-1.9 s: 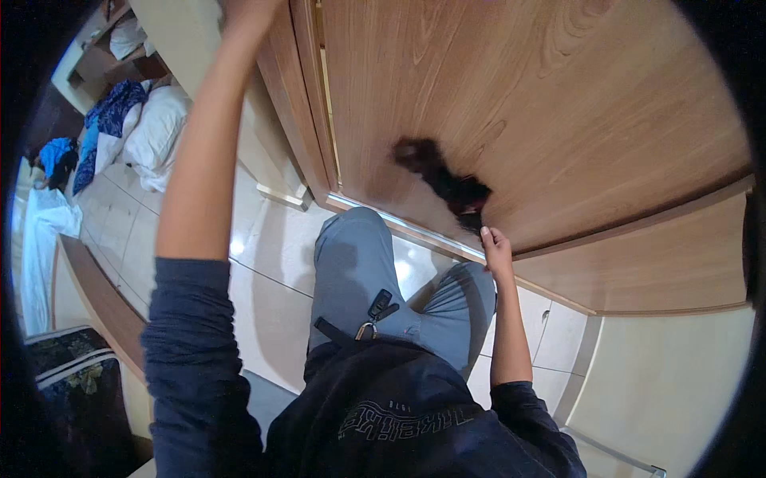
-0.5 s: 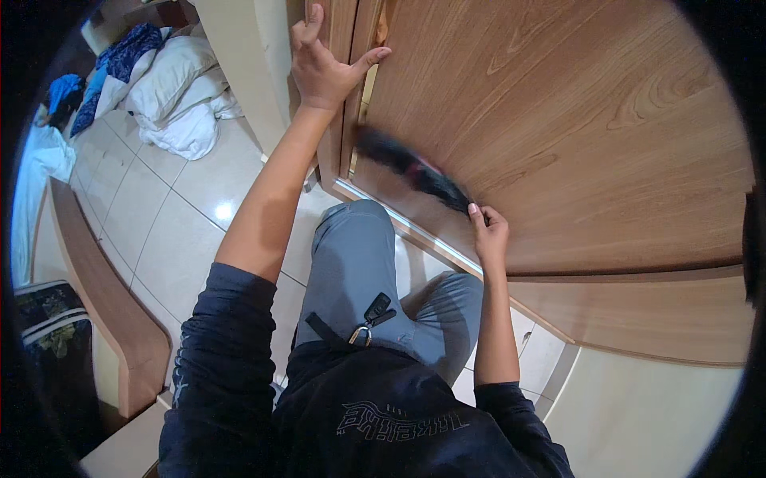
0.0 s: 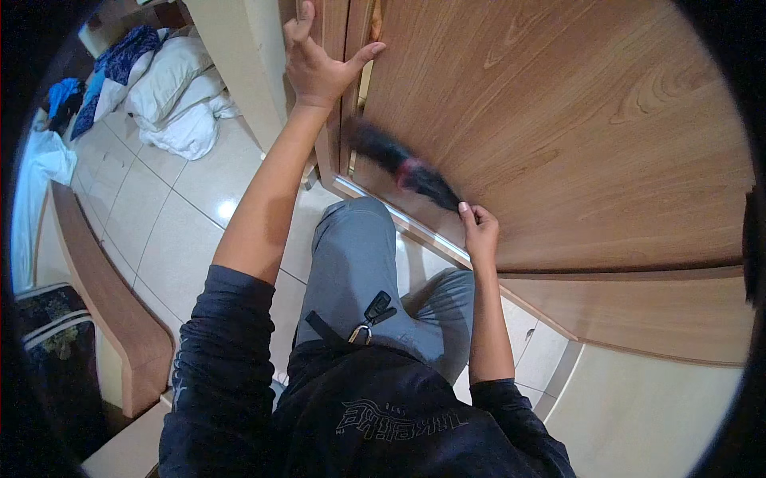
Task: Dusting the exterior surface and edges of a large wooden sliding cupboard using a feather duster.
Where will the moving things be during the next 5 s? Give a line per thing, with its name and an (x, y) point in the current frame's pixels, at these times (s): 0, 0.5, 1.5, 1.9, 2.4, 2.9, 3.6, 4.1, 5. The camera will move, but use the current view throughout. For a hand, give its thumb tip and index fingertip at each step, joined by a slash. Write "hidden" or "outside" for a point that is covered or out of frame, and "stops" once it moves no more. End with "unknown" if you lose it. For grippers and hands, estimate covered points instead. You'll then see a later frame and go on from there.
black and red feather duster: (407, 167) (411, 169) (391, 187) (408, 190) (435, 203) (453, 216) (441, 228) (429, 219) (430, 227)
right hand: (462, 204)/(467, 216) (461, 211)/(464, 222) (431, 214)/(438, 224) (456, 221)/(459, 235) (484, 238)/(482, 252) (496, 249)/(494, 263) (484, 257)/(485, 270) (469, 250)/(470, 262) (471, 257)/(474, 269)

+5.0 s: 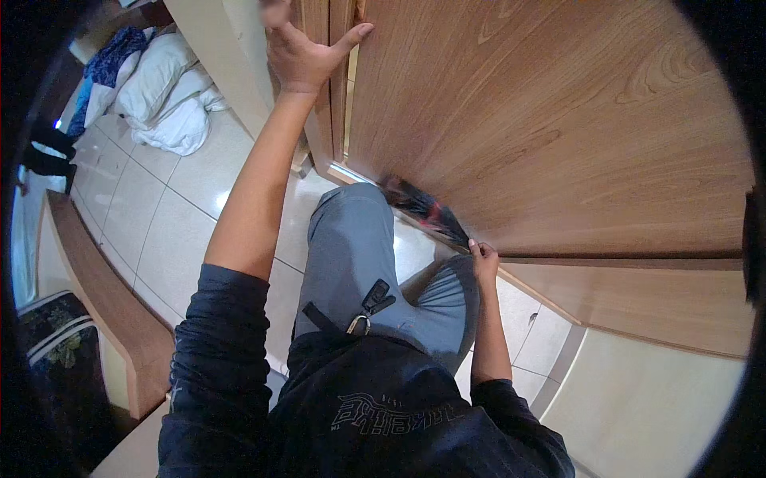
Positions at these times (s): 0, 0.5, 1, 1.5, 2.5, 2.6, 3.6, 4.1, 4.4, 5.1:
black and red feather duster: (429, 212) (437, 204) (413, 189) (405, 190) (391, 189) (394, 196) (451, 220) (404, 181) (379, 184) (495, 251)
left hand: (368, 32)/outside (367, 30)/outside (366, 31)/outside (366, 31)/outside (356, 24)/outside (353, 22)/outside (351, 21)/outside (351, 21)/outside (356, 23)/outside (349, 23)/outside
right hand: (472, 241)/(475, 253) (476, 241)/(475, 252) (457, 224)/(455, 237) (449, 223)/(451, 237) (431, 211)/(434, 224) (432, 212)/(435, 225) (490, 235)/(495, 246) (454, 207)/(458, 212) (416, 203)/(421, 202) (528, 261)/(531, 263)

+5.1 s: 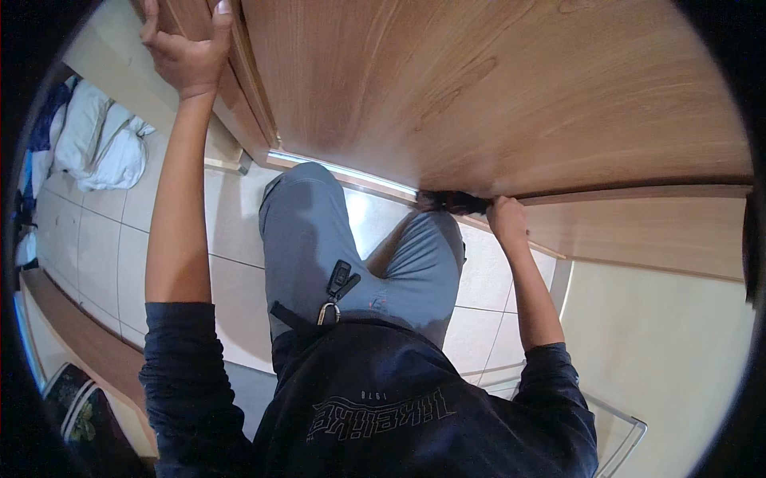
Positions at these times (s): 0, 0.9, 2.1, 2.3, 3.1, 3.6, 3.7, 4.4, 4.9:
black and red feather duster: (457, 202) (317, 156) hidden hidden hidden hidden hidden outside (591, 39)
left hand: (236, 7)/(154, 12) (228, 5)/(159, 5) (195, 29)/(162, 4) (193, 31)/(163, 4) (199, 31)/(170, 8) (219, 13)/(169, 12) (219, 15)/(165, 16) (239, 54)/(182, 46) (162, 232)/(135, 176)
right hand: (495, 206)/(499, 208) (351, 161)/(357, 159) unknown

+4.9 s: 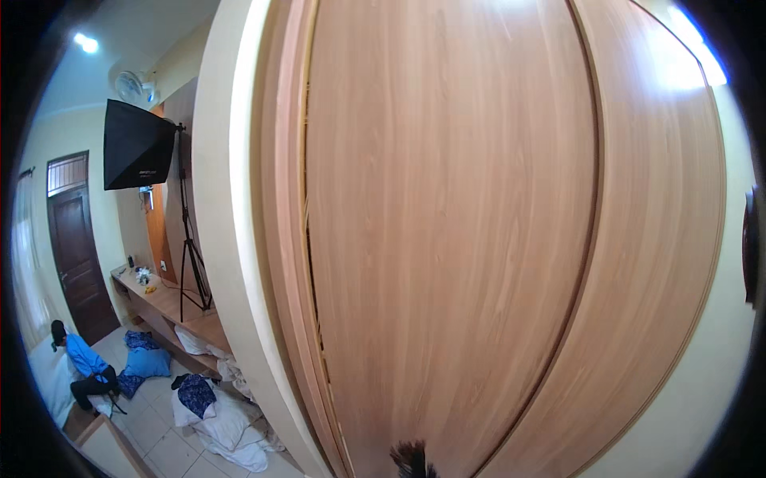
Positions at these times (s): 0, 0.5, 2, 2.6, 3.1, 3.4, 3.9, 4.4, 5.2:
black and red feather duster: (412, 462) (348, 284) (325, 9) (315, 31) (313, 97) (317, 56) (319, 122) (345, 260) (359, 298)
left hand: outside (324, 382)/(296, 362) (329, 372)/(318, 351) (329, 373)/(311, 351) (322, 373)/(307, 350) (320, 373)/(309, 352) (313, 369)/(309, 351) (309, 367)/(307, 352) (312, 373)/(312, 358)
right hand: outside (381, 353)/(386, 338) (324, 16)/(334, 9) (325, 61)/(329, 48) (320, 154)/(322, 128) (326, 83)/(331, 66) (324, 188)/(324, 162) (326, 321)/(324, 295) (341, 359)/(341, 339)

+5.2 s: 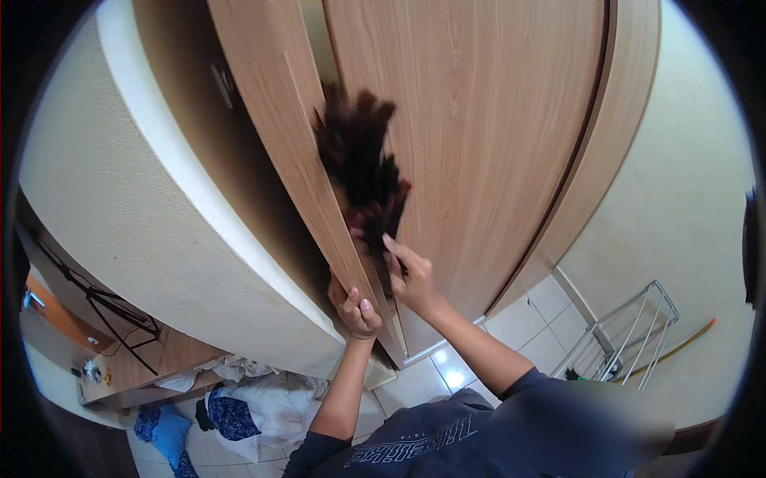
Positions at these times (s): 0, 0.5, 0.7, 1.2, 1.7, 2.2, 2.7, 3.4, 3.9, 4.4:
black and red feather duster: (369, 177) (384, 278) (370, 256) (397, 303) (467, 231) (403, 298) (393, 311) (399, 338) (402, 344) (406, 358)
left hand: (361, 302)/(352, 287) (359, 306)/(347, 290) (357, 307)/(344, 291) (359, 308)/(343, 294) (365, 301)/(356, 286) (365, 298)/(359, 283) (363, 304)/(343, 288) (369, 289)/(331, 285) (365, 286)/(318, 282) (364, 285)/(318, 284)
right hand: (395, 261)/(388, 240) (404, 322)/(400, 303) (390, 305)/(389, 288) (426, 334)/(424, 322) (507, 290)/(517, 296) (421, 332)/(425, 346) (409, 339)/(411, 349) (423, 364)/(425, 370) (425, 369)/(425, 376) (421, 381)/(423, 390)

